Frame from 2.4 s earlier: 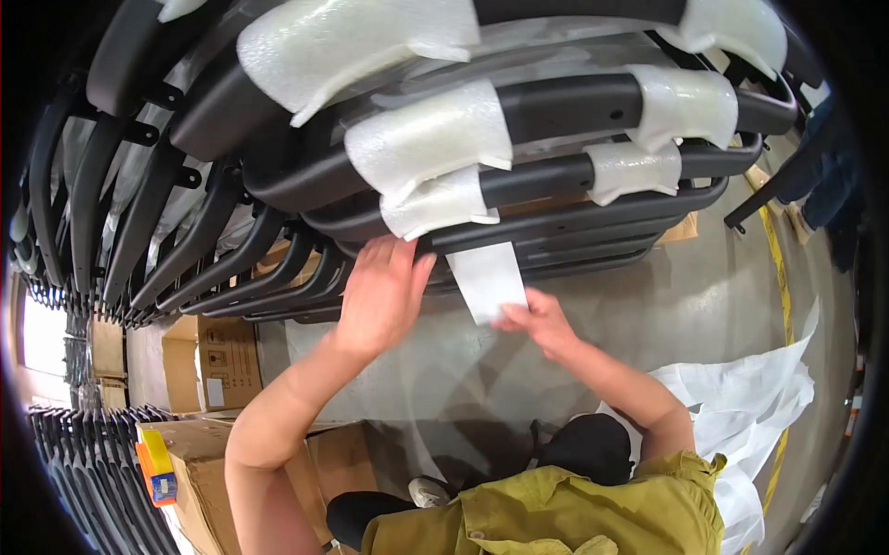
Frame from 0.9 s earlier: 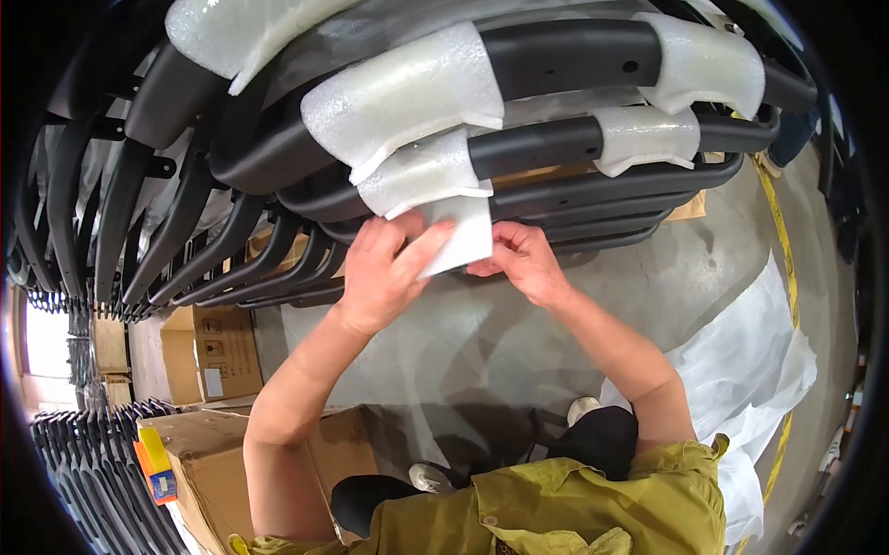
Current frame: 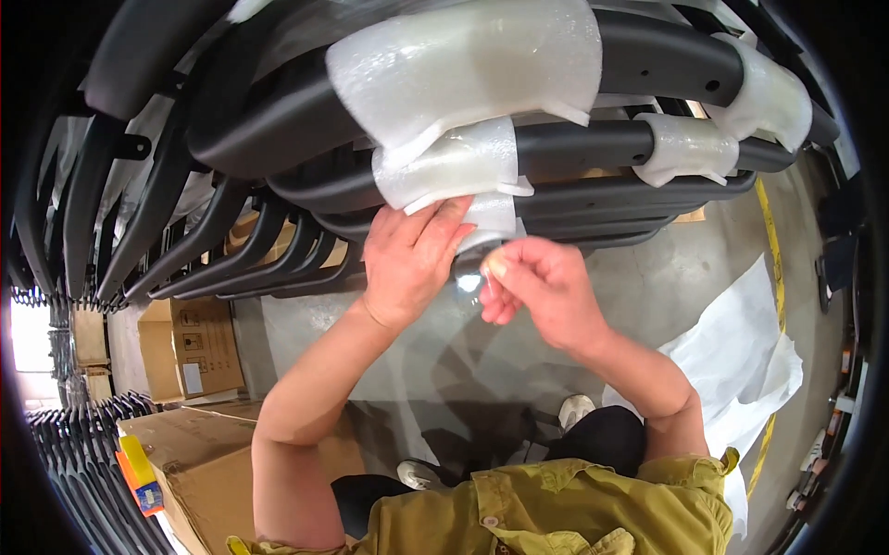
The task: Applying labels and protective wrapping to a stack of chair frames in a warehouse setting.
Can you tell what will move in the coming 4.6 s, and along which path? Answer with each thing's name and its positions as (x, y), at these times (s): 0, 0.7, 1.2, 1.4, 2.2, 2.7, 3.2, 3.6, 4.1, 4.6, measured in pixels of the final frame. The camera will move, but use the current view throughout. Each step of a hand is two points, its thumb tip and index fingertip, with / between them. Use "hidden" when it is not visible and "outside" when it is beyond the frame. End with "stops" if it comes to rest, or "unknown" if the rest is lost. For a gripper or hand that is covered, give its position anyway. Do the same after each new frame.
small white foam sheet: (486, 222) (495, 199) (474, 213) stops
small white foam sheet: hidden hidden hidden hidden outside outside (139, 522) (410, 359) (504, 380) (607, 276)
large white wrapping sheet: (729, 368) (729, 368) (729, 368) (729, 368) (729, 368) (729, 368) (729, 368) (771, 400) (741, 264) (741, 264)
left hand: (462, 230)/(465, 194) (435, 190)/(427, 169) (432, 195)/(442, 171) (409, 225)/(417, 198) (150, 552)/(144, 545) outside outside (389, 377)/(392, 362) (460, 346)/(479, 351) (610, 304)/(638, 289)
right hand: (499, 262)/(488, 274) (460, 291)/(464, 272) (566, 335)/(560, 302) (641, 435)/(643, 423) (490, 355)/(482, 351) (507, 359)/(501, 356) (643, 359)/(639, 353) (725, 461)/(727, 454) (536, 375)/(509, 344) (626, 281)/(619, 275)

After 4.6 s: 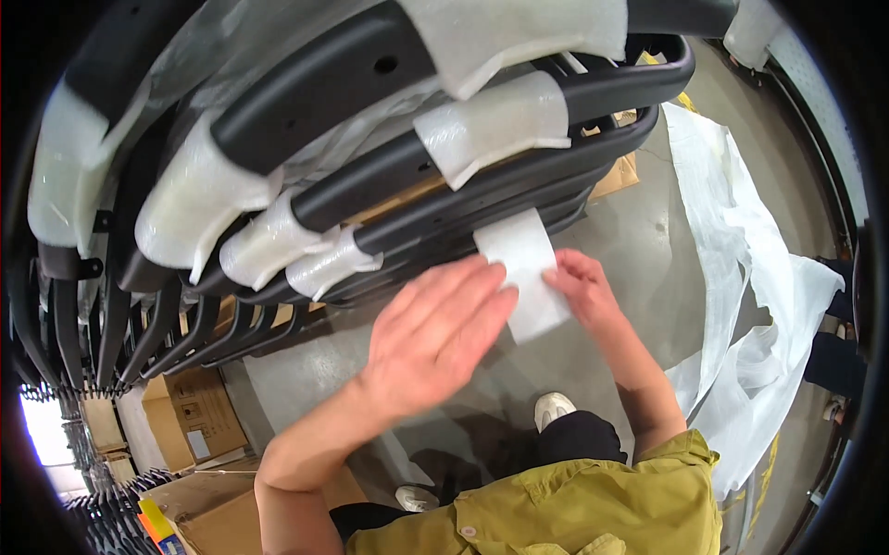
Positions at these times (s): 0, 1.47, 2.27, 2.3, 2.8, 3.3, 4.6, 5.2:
small white foam sheet: (524, 273) (514, 183) (521, 178) (514, 177) hidden hidden (494, 188) (494, 188)
small white foam sheet: hidden hidden hidden hidden hidden hidden (224, 409) (408, 292)
left hand: (484, 314)/(505, 292) (488, 216)/(508, 191) (490, 206)/(494, 183) (487, 205)/(490, 190) (506, 227)/(484, 207) outside (227, 435)/(219, 409) (349, 272)/(344, 255)
right hand: (548, 272)/(540, 267) (502, 232)/(501, 234) (551, 209)/(537, 213) (554, 222)/(544, 214) (552, 170)/(543, 124) (359, 384)/(339, 371) (302, 467)/(271, 416) (420, 295)/(415, 290)

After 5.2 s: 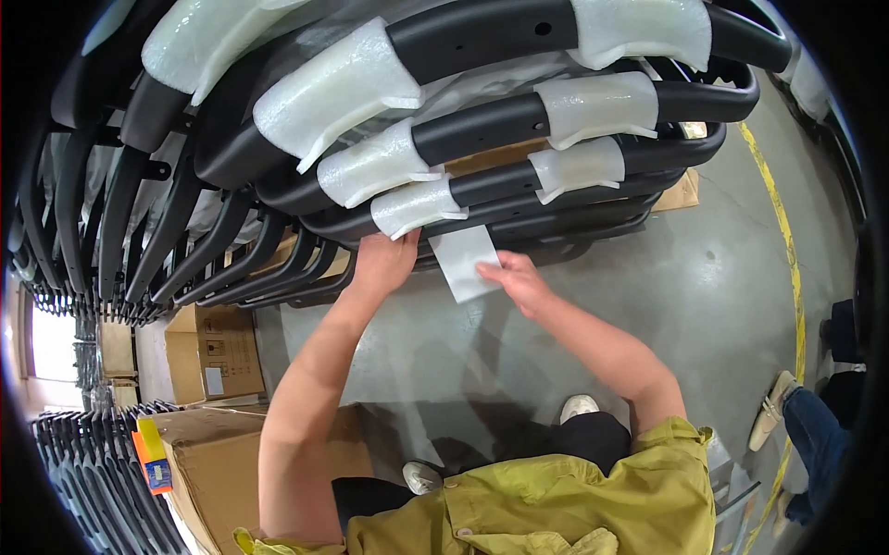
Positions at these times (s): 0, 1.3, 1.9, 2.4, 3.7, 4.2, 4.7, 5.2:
small white foam sheet: (467, 264) (448, 233) (451, 232) (448, 233) (442, 232) (437, 225) (440, 230) hidden
left hand: (416, 230)/(412, 214) (439, 240)/(432, 229) (443, 241)/(430, 231) (441, 241)/(427, 230) (439, 237)/(426, 226) (444, 217)/(437, 218) (413, 257)/(399, 241) (130, 490)/(124, 483)
right hand: (479, 267)/(473, 263) (467, 251)/(464, 255) (471, 246)/(461, 250) (460, 264)/(460, 267) (443, 269)/(440, 274) (466, 244)/(458, 234) (482, 208)/(483, 189) (460, 210)/(483, 196)

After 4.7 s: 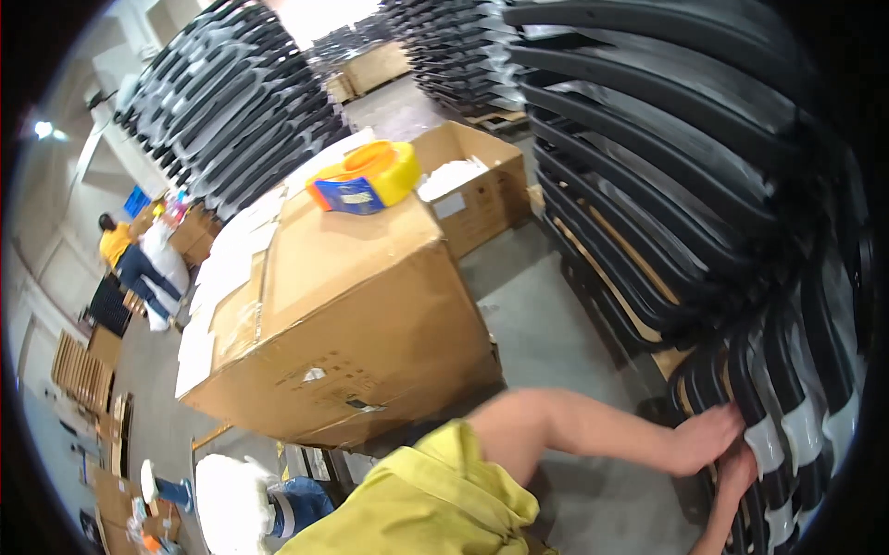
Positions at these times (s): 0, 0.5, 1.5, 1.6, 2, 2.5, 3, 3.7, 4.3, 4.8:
small white foam sheet: hidden (327, 142) (333, 132) (305, 122) (586, 367) (684, 530) (723, 502) (735, 502) (730, 507) (733, 512)
left hand: (724, 441)/(736, 428) (280, 154)/(284, 142) (316, 141)/(319, 137) (288, 119)/(290, 117) (601, 357)/(594, 349) (728, 511)/(745, 510) (762, 493)/(768, 470) (752, 493)/(760, 489) (734, 495)/(745, 496) (745, 503)/(757, 490)
right hand: (732, 442)/(741, 432) (731, 429)/(743, 441) (735, 455)/(753, 443) (731, 443)/(752, 433) (688, 488)/(723, 457) (685, 550)/(686, 546) (716, 518)/(717, 511) (724, 507)/(722, 504) (709, 515)/(703, 517) (713, 517)/(702, 520)

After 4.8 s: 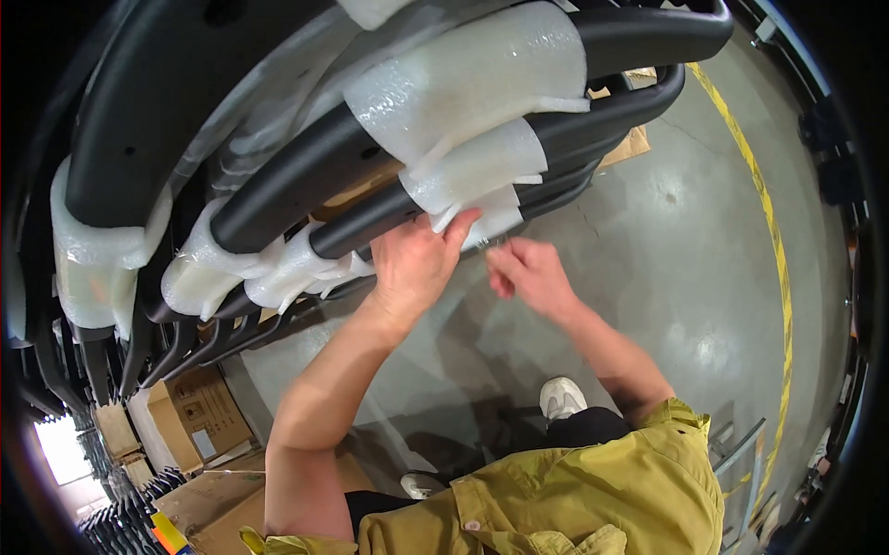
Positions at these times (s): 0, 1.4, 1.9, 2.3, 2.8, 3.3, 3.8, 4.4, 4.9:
small white foam sheet: (492, 218) hidden hidden hidden (468, 201) stops
small white foam sheet: hidden outside outside hidden (328, 503) (418, 286) (387, 283) (390, 278) (378, 270)
left hand: (471, 210)/(452, 190) (150, 535)/(134, 521) outside unknown
right hand: (490, 254)/(491, 270) (420, 159)/(403, 132) unknown

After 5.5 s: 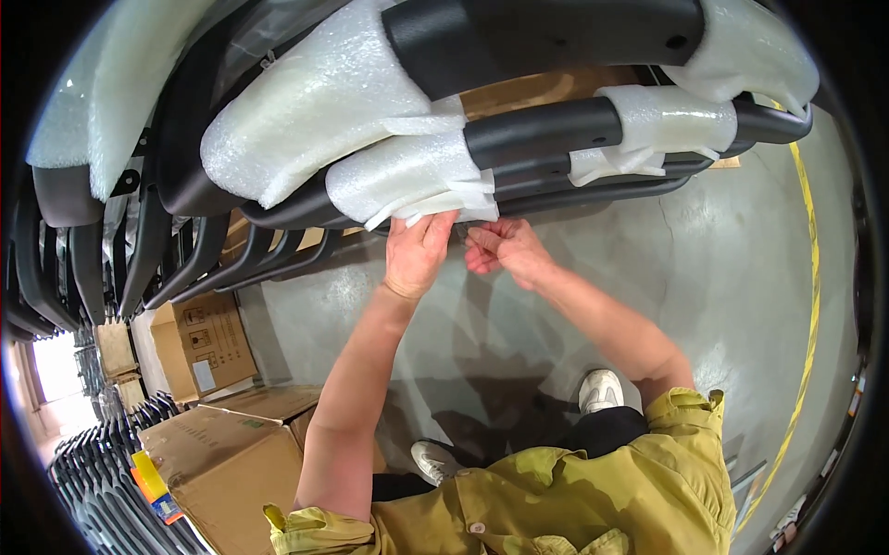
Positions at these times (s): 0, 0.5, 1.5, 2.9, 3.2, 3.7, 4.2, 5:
small white foam sheet: (476, 212) (472, 214) (449, 211) hidden (462, 207) stops
small white foam sheet: hidden hidden hidden (138, 550) (314, 446) (630, 268) (581, 213) (588, 206)
left hand: (449, 216)/(452, 204) (449, 217)/(441, 206) (432, 292)/(428, 262) (125, 533)/(121, 526) (349, 431)/(367, 421) (566, 227)/(574, 211) (565, 163)/(536, 145) (554, 239)/(574, 222)
right hand: (473, 231)/(470, 240) (464, 231)/(466, 253) (508, 194)/(500, 168) (485, 269)/(443, 222) (411, 450)/(317, 375) (642, 267)/(637, 258) (591, 198)/(587, 191) (594, 211)/(587, 202)

